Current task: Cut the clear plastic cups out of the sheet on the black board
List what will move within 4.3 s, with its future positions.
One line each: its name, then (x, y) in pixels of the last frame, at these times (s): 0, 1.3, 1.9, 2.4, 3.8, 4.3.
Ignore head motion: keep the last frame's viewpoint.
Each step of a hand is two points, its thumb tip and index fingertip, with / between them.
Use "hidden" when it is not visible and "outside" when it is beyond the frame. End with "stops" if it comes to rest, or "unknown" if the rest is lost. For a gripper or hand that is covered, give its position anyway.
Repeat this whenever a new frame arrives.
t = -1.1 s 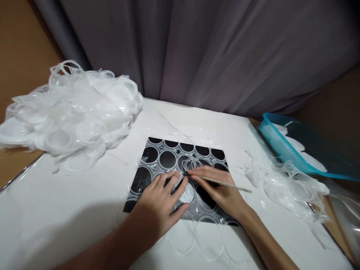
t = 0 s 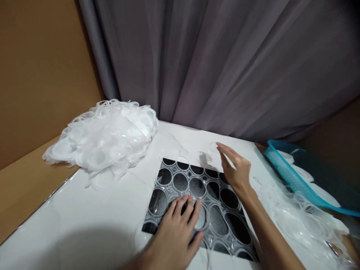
white craft knife: (228, 160) (201, 218) (215, 161) (191, 179) (190, 185) (180, 196)
left hand: (202, 230)/(203, 201) (193, 222)/(181, 198) (194, 225)/(182, 196) (194, 227)/(188, 199) (189, 224)/(170, 190) (184, 224)/(168, 191)
right hand: (221, 153)/(217, 144) (189, 203)/(177, 192) (200, 154)/(194, 147) (176, 176)/(170, 171) (172, 187)/(167, 185) (174, 178)/(166, 169)

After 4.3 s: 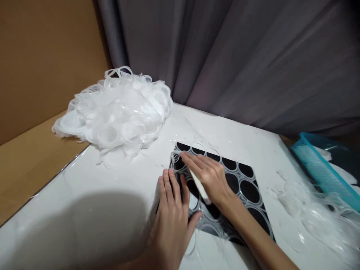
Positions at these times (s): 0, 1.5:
white craft knife: (197, 183) (262, 204)
clear plastic sheet of molded cups: (214, 201) (223, 225)
left hand: (197, 211)/(183, 177) (218, 194)/(207, 215)
right hand: (191, 164)/(182, 153) (246, 205)/(229, 197)

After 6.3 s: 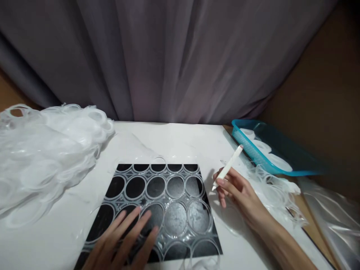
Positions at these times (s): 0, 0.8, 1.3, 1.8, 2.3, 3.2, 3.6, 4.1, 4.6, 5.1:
white craft knife: (228, 167) (224, 187) (226, 232) (237, 154) (210, 184) (204, 190) (201, 244) (204, 200) (203, 198) (207, 190)
left hand: (159, 258)/(168, 224) (196, 226)/(201, 203) (196, 229)/(200, 206) (197, 234)/(202, 207) (177, 228)/(181, 208) (173, 230)/(180, 208) (174, 236)/(179, 211) (175, 236)/(179, 205) stops
right hand: (217, 180)/(216, 178) (207, 192)/(203, 196) (210, 207)/(194, 194) (219, 145)/(213, 137) (189, 188)/(184, 185) (186, 198)/(179, 199) (188, 210)/(171, 196) (182, 198)/(172, 192) (182, 197)/(173, 191) (187, 195)/(180, 191)

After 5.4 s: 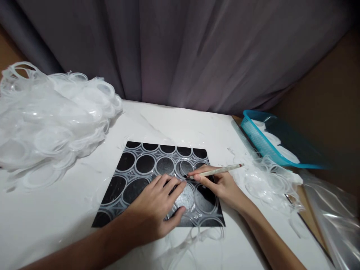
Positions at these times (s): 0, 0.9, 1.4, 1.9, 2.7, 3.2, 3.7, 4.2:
white craft knife: (215, 172) (220, 204) (210, 191) (215, 184) (221, 171) (219, 173) (218, 198) (217, 180)
right hand: (196, 177)/(190, 175) (199, 190)/(186, 181) (192, 179)/(181, 168) (195, 176)/(185, 170) (199, 175)/(192, 172) (199, 178)/(193, 175) (203, 187)/(188, 180) (195, 174)/(184, 168)

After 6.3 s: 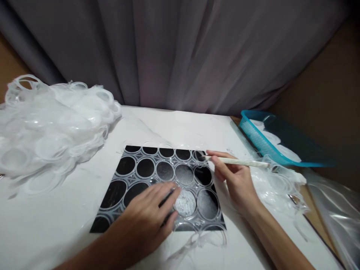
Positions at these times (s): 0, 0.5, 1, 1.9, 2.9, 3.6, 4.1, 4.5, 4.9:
white craft knife: (236, 161) (194, 170) (194, 173) (196, 174) (196, 172) (198, 173) (252, 160) (283, 197) (313, 263)
left hand: (172, 209)/(180, 190) (160, 214)/(167, 185) (159, 215)/(165, 186) (158, 217)/(166, 187) (157, 216)/(167, 187) (157, 215)/(165, 186) (163, 203)/(169, 184) (168, 181)/(171, 180) (175, 177)/(173, 174)
right hand: (213, 159)/(208, 153) (172, 174)/(166, 172) (175, 179)/(168, 176) (175, 181)/(169, 177) (176, 181)/(171, 181) (178, 180)/(171, 177) (223, 154)/(215, 148) (233, 177)/(224, 168) (243, 194)/(248, 179)

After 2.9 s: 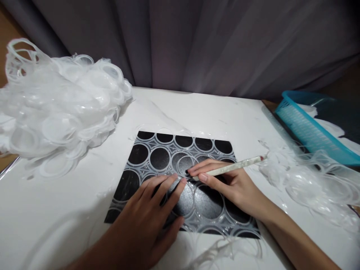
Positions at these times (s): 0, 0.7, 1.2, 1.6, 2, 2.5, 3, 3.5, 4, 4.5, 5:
white craft knife: (228, 168) (230, 169) outside outside hidden hidden outside (254, 193) (269, 183) (226, 165) (223, 168)
thin clear plastic ring: hidden hidden hidden hidden (193, 158) (322, 196) (258, 181) (204, 196) hidden hidden hidden
left hand: (176, 213)/(188, 182) (175, 212)/(186, 180) (184, 200)/(190, 178) (189, 175)/(191, 173) (196, 170)/(193, 166) (344, 189)/(343, 189) (242, 161)/(262, 169) (204, 191)/(198, 189) (184, 174)/(188, 169) (174, 204)/(184, 178) (174, 201)/(185, 178)
right hand: (201, 177)/(193, 176) (202, 175)/(193, 171) (290, 147)/(271, 137) (310, 185)/(294, 170) unknown

